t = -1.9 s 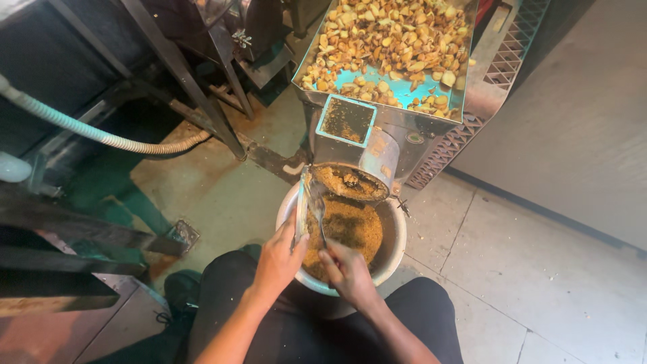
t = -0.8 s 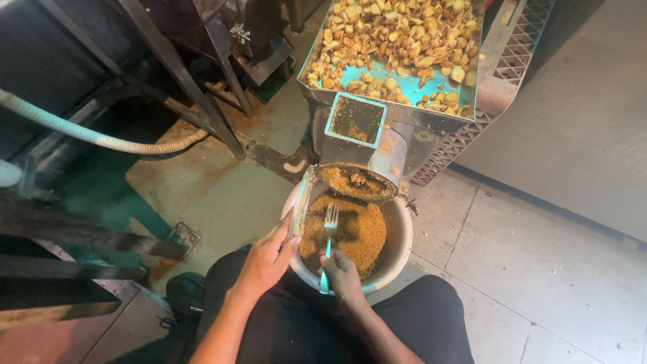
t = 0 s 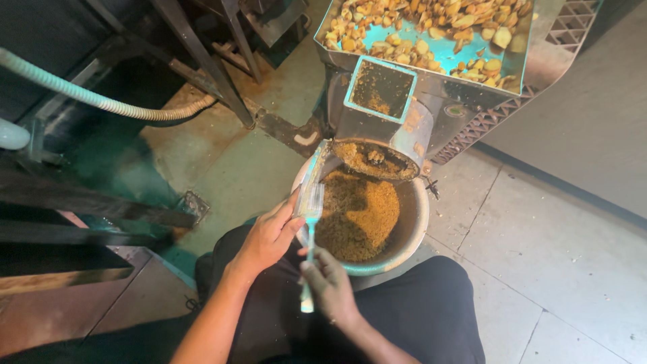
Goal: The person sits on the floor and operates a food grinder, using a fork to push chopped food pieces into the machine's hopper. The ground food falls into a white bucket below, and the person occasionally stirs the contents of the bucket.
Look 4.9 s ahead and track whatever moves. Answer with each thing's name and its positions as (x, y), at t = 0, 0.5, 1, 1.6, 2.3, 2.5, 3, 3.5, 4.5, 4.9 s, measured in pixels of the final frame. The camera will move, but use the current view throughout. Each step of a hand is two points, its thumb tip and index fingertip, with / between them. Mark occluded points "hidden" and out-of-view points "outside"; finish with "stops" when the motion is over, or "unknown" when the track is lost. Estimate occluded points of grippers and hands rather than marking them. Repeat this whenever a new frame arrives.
metal fork: (310, 243) (343, 223) (301, 239) (304, 226) (321, 231) (316, 245) (298, 237) (296, 237) (347, 227) (381, 210)
left hand: (299, 221)/(297, 188) (302, 220)/(299, 187) (295, 218)/(295, 187) (288, 212)/(289, 186) (289, 213)/(291, 187) (290, 214)/(291, 189) stops
right hand: (308, 266)/(304, 256) (333, 239)/(331, 233) (297, 258)/(295, 252) (300, 248)/(301, 243) (309, 246)/(307, 243) (308, 262)/(304, 253) (289, 255)/(286, 246) (290, 252)/(287, 245) (342, 241)/(337, 237) (385, 228)/(381, 225)

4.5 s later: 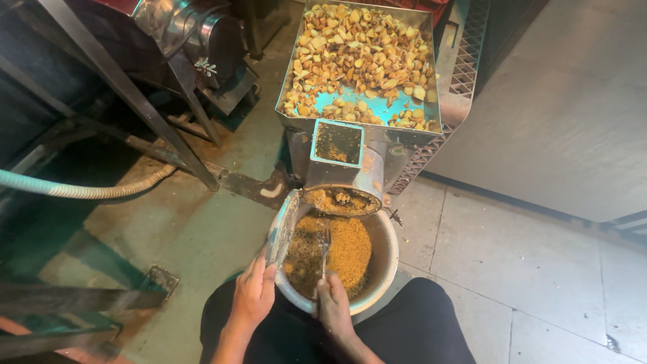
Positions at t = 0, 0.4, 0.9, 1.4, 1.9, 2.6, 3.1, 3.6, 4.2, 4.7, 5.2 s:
metal fork: (325, 269) (353, 246) (369, 232) (347, 252) (307, 218) (368, 236) (368, 230) (356, 243) (368, 225) (372, 233) (365, 237)
round hinged metal grinder cover: (283, 230) (284, 229) (283, 230) (271, 235) (258, 235) (292, 229) (294, 234) (285, 238) (287, 236) (281, 236) (279, 232)
left hand: (272, 267)/(267, 246) (274, 265)/(271, 249) (270, 267)/(266, 247) (253, 267)/(248, 247) (235, 265)/(231, 247) (285, 271)/(275, 249) (286, 276)/(281, 246) (270, 279)/(268, 260) (274, 276)/(271, 253) (267, 273)/(262, 248) (264, 267)/(262, 241)
right hand: (323, 284)/(317, 282) (360, 262)/(356, 260) (368, 244)/(367, 235) (346, 268)/(339, 258) (308, 227)/(305, 216) (374, 251)/(376, 241) (367, 245)/(359, 240) (356, 256)/(354, 258) (367, 235)/(367, 227) (375, 249)/(376, 237) (374, 244)/(370, 235)

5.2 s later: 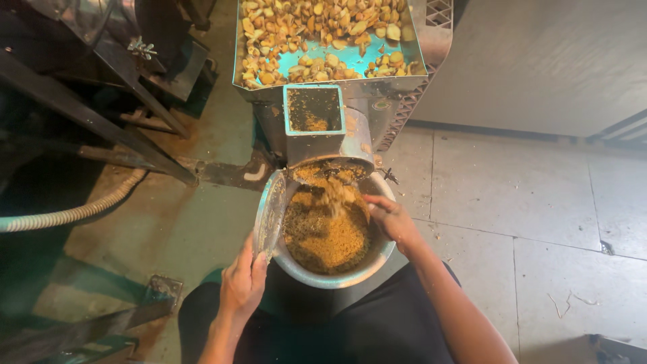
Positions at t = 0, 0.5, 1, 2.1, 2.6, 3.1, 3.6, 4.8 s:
metal fork: (360, 200) (358, 207) (350, 210) (359, 206) (336, 201) (334, 187) (351, 193) (341, 215)
left hand: (261, 255)/(253, 229) (266, 252)/(258, 231) (257, 250)/(251, 227) (262, 248)/(256, 237) (257, 248)/(250, 231) (251, 249)/(244, 224) (250, 247)/(245, 224) (256, 246)/(248, 223)
right hand: (370, 206)/(364, 197) (367, 211)/(360, 204) (360, 225)/(356, 215) (365, 219)/(361, 207) (336, 217)/(337, 199) (337, 208)/(337, 187) (354, 195)/(349, 184) (358, 229)/(349, 213)

